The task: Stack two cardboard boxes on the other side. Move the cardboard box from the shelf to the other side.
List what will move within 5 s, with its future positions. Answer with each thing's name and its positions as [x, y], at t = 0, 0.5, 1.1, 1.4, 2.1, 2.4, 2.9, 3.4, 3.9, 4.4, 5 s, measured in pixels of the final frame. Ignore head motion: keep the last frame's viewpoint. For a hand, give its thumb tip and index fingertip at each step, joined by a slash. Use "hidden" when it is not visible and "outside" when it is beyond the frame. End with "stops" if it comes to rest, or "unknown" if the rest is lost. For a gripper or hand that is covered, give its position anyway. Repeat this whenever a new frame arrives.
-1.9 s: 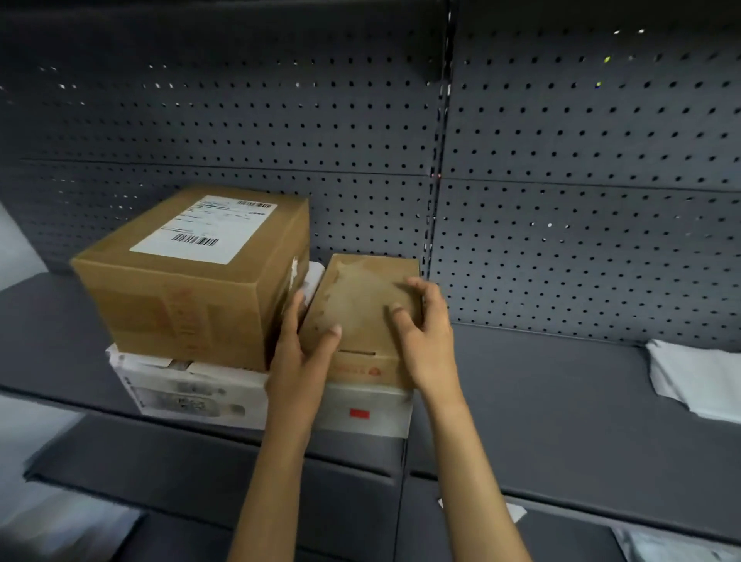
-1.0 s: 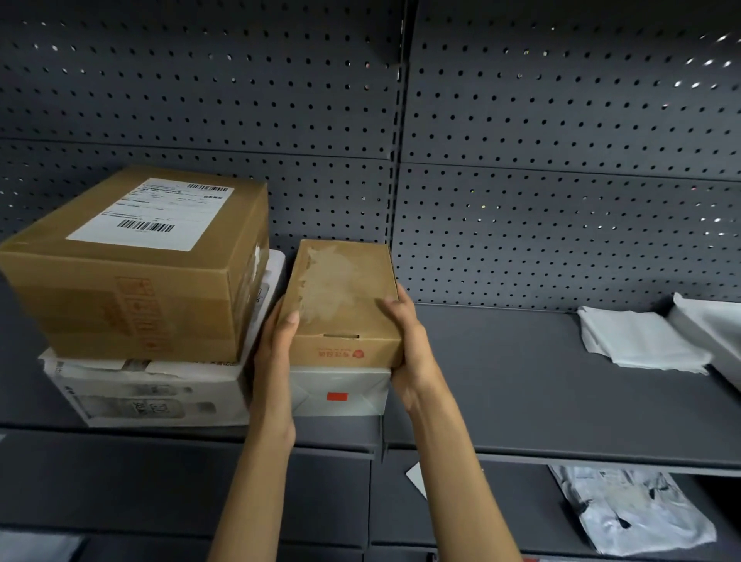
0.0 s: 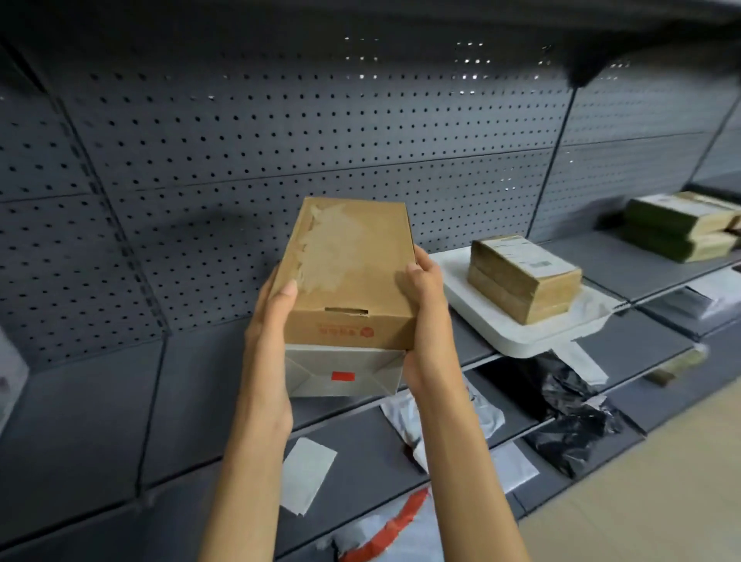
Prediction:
stacked pair of brown and grey boxes with red sticker: [347, 295] [633, 288] [700, 247] [695, 218] [709, 175] [701, 176] [677, 186] [683, 184] [691, 179] stops
left hand: [289, 283]/[291, 262] [679, 260]/[642, 242] [722, 204]/[707, 201] [698, 186]/[698, 174] outside/[731, 134] outside/[725, 139] outside/[706, 147] [737, 162]/[728, 150] [707, 189]/[731, 180] [632, 304]/[647, 286] [366, 421]/[374, 366]
right hand: [406, 266]/[401, 244] outside outside outside outside outside outside outside outside [642, 236]/[674, 252] [359, 300]/[390, 320]

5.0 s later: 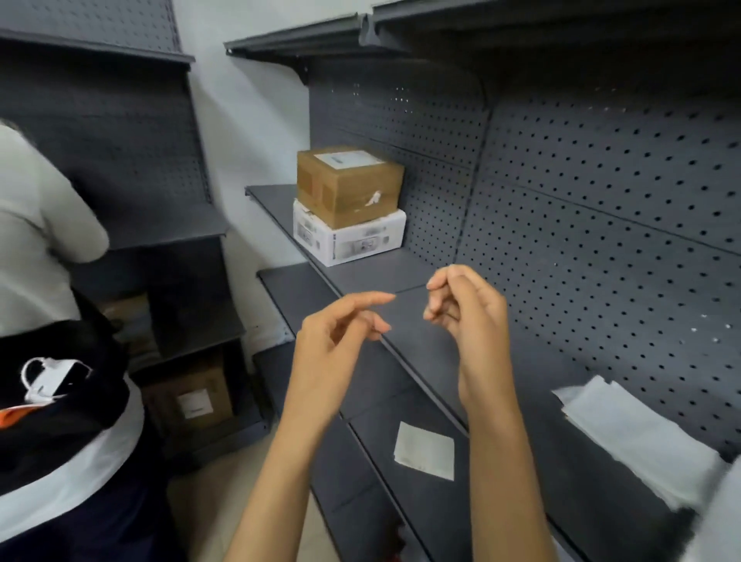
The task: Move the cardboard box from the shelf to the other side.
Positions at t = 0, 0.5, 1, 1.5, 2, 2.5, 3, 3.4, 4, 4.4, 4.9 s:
large brown cardboard box with shipping label: [348, 185] [348, 185] [348, 185] [339, 182] [349, 175] [418, 200] [590, 311] outside hidden hidden hidden
left hand: [362, 319]/[394, 302] [327, 241]/[336, 234] [306, 195]/[295, 176] [310, 158]/[301, 155] [319, 163]/[319, 165] [383, 181]/[391, 176] [526, 247]/[538, 258] outside unknown
right hand: [447, 280]/[431, 294] [385, 219]/[372, 225] [348, 201]/[361, 184] [336, 183]/[364, 169] [351, 170]/[384, 157] [441, 195]/[475, 180] [693, 337]/outside unknown

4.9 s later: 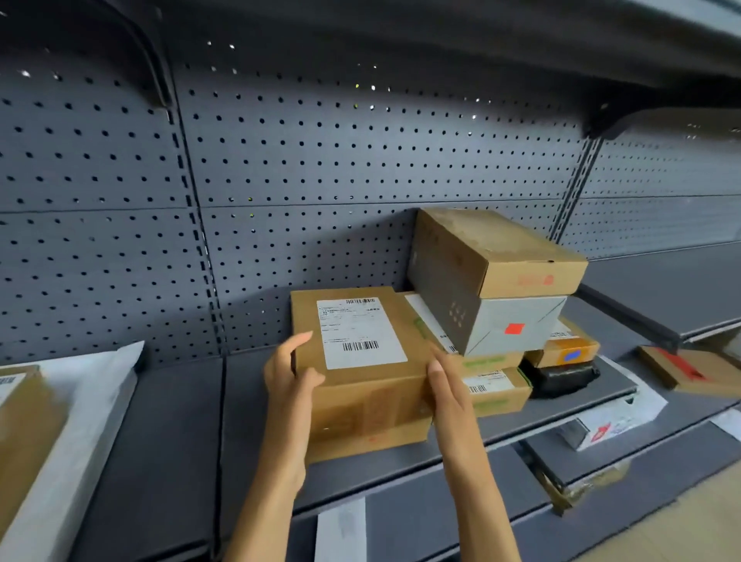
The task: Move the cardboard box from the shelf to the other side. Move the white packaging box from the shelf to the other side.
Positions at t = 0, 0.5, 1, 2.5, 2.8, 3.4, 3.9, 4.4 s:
large brown cardboard box with shipping label: [361, 369] [364, 375] [331, 395] stops
left hand: [321, 370]/[318, 327] [305, 379]/[293, 356] outside unknown
right hand: [434, 358]/[420, 334] [414, 357]/[394, 342] [64, 411]/[2, 430] unknown

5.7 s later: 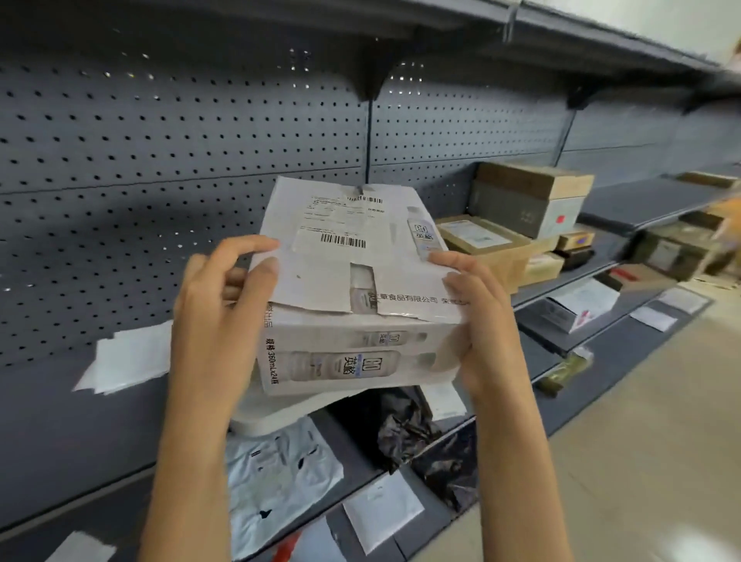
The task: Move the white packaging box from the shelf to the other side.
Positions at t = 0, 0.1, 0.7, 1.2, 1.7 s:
white printed packaging box: [357, 284] [398, 277] [484, 212] [492, 207] [492, 206]
left hand: [268, 258]/[281, 239] [325, 247]/[339, 230] [455, 181]/[457, 176] [473, 178]/[479, 175] [484, 189]/[487, 179]
right hand: [445, 282]/[430, 262] [484, 277]/[470, 259] [551, 202]/[530, 193] [540, 191]/[527, 182] [538, 185]/[525, 180]

